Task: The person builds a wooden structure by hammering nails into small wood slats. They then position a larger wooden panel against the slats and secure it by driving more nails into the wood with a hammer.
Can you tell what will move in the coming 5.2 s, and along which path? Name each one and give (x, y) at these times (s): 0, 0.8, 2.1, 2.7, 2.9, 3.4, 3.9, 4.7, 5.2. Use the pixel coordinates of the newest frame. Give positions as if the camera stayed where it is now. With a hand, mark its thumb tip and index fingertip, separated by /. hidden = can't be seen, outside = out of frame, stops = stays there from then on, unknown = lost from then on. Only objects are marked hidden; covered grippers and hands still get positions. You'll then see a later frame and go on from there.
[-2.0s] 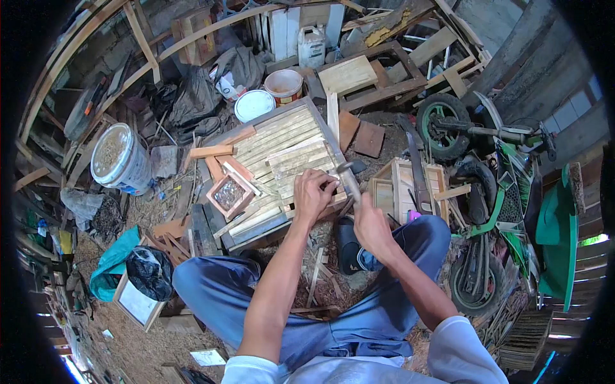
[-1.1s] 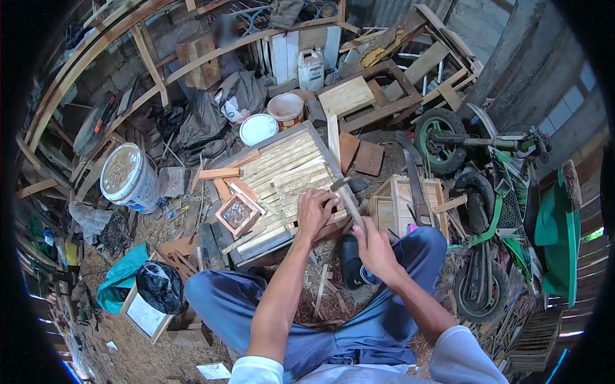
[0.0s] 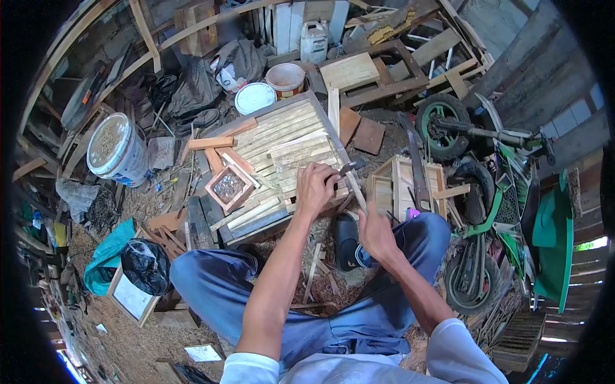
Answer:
wooden-handled claw hammer: (358, 193) (355, 192) (357, 193) (362, 187) (364, 188) (359, 189) (371, 195) (352, 167) (365, 188)
right hand: (360, 211)/(368, 210) (356, 209)/(363, 207) (360, 211)/(367, 206) (361, 206)/(368, 204) (360, 207)/(368, 205) (361, 209)/(368, 207) (371, 211)/(375, 210) (346, 179)/(351, 173) (364, 201)/(367, 198)

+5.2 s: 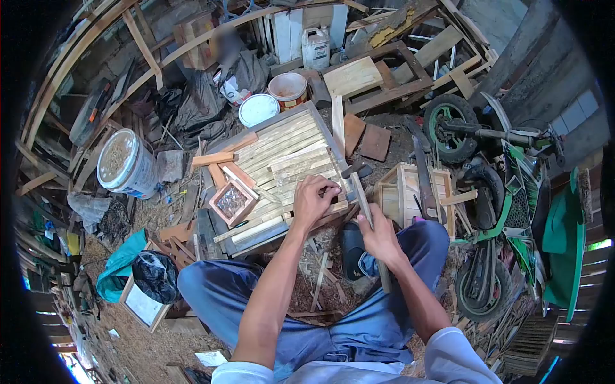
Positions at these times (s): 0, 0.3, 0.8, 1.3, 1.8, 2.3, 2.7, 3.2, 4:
right hand: (362, 215)/(366, 211) (362, 226)/(368, 222) (359, 222)/(367, 218) (360, 223)/(367, 219) (359, 222)/(367, 219) (358, 226)/(366, 223) (358, 225)/(365, 222) (358, 229)/(366, 227) (358, 227)/(368, 226)

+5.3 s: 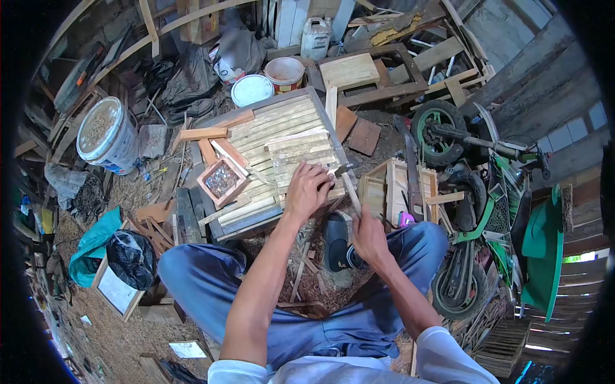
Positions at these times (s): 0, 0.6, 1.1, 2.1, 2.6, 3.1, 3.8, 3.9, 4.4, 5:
wooden-handled claw hammer: (353, 195) (351, 196) (370, 191) (378, 192) (365, 181) (359, 180) (351, 184) (344, 183) (336, 185) (331, 188)
left hand: (331, 184)/(329, 178) (328, 183)/(329, 177) (329, 183)/(327, 178) (330, 183)/(326, 179) (334, 182)/(327, 172) (337, 185)/(329, 173) (298, 205)/(323, 175) (293, 206)/(318, 180) (266, 188)/(250, 166) (283, 162)/(268, 139)
right hand: (354, 215)/(362, 213) (353, 215)/(360, 215) (359, 209)/(367, 210) (372, 206)/(374, 204) (364, 196)/(368, 190) (362, 194)/(368, 187) (333, 186)/(345, 183) (324, 188)/(336, 185) (321, 194)/(329, 185) (312, 198)/(321, 190)

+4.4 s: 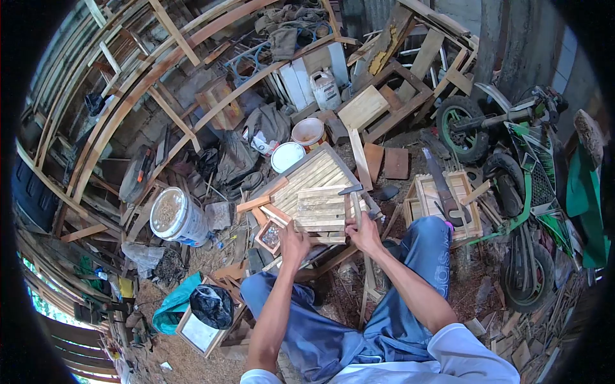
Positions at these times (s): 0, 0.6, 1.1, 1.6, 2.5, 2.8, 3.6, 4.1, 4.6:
wooden-handled claw hammer: (359, 217) (354, 221) (348, 234) (336, 237) (335, 238) (336, 239) (334, 241) (366, 236) (375, 238)
small slatted wooden panel: (321, 214) (318, 203) (312, 205) (307, 208) (305, 208) (305, 208) (306, 207) (315, 216) (327, 216)
left hand: (305, 233)/(290, 220) (304, 212)/(291, 198) (304, 212)/(293, 193) (301, 214)/(290, 196) (301, 213)/(290, 197) (301, 214)/(289, 199) (300, 212)/(288, 199) (301, 223)/(290, 223) (321, 227)/(306, 222)
right hand: (349, 227)/(354, 219) (340, 232)/(348, 224) (349, 242)/(351, 233) (338, 245)/(343, 239) (339, 246)/(342, 240) (341, 247)/(342, 239) (340, 249)/(341, 240) (359, 232)/(362, 237) (375, 231)/(368, 233)

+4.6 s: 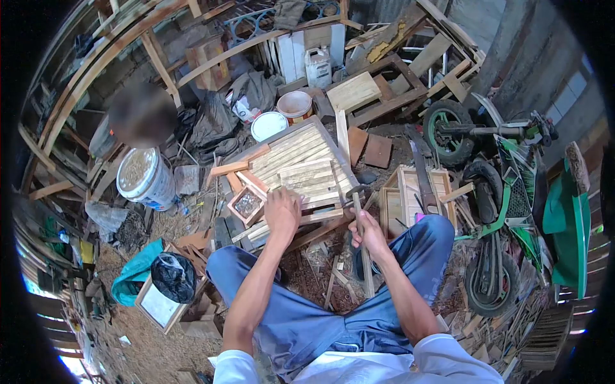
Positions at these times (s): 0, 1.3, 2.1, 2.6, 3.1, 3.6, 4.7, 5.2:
wooden-handled claw hammer: (359, 219) (356, 221) (358, 218) (360, 219) (358, 219) (347, 223) (351, 222) (335, 228)
left hand: (303, 200)/(287, 193) (322, 173)/(312, 160) stops
right hand: (360, 212)/(352, 213) (357, 217)/(353, 227) (358, 217)/(354, 227) (356, 220)/(353, 229) (358, 217)/(354, 228) (345, 224)/(344, 233) (349, 223)/(348, 232) (333, 231)/(331, 239)

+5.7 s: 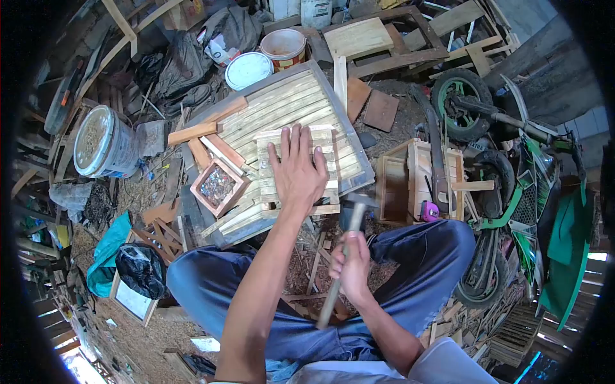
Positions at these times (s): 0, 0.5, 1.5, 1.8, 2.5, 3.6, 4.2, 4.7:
wooden-handled claw hammer: (353, 233) (357, 225) (371, 202) (369, 209) (373, 209) (372, 219) (343, 234) (354, 229)
right hand: (351, 232)/(343, 241) (355, 232)/(346, 232) (376, 210)/(373, 198) (373, 209)/(371, 197) (384, 212)/(379, 202) (372, 217)/(364, 225) (344, 230)/(338, 241) (356, 224)/(348, 234)

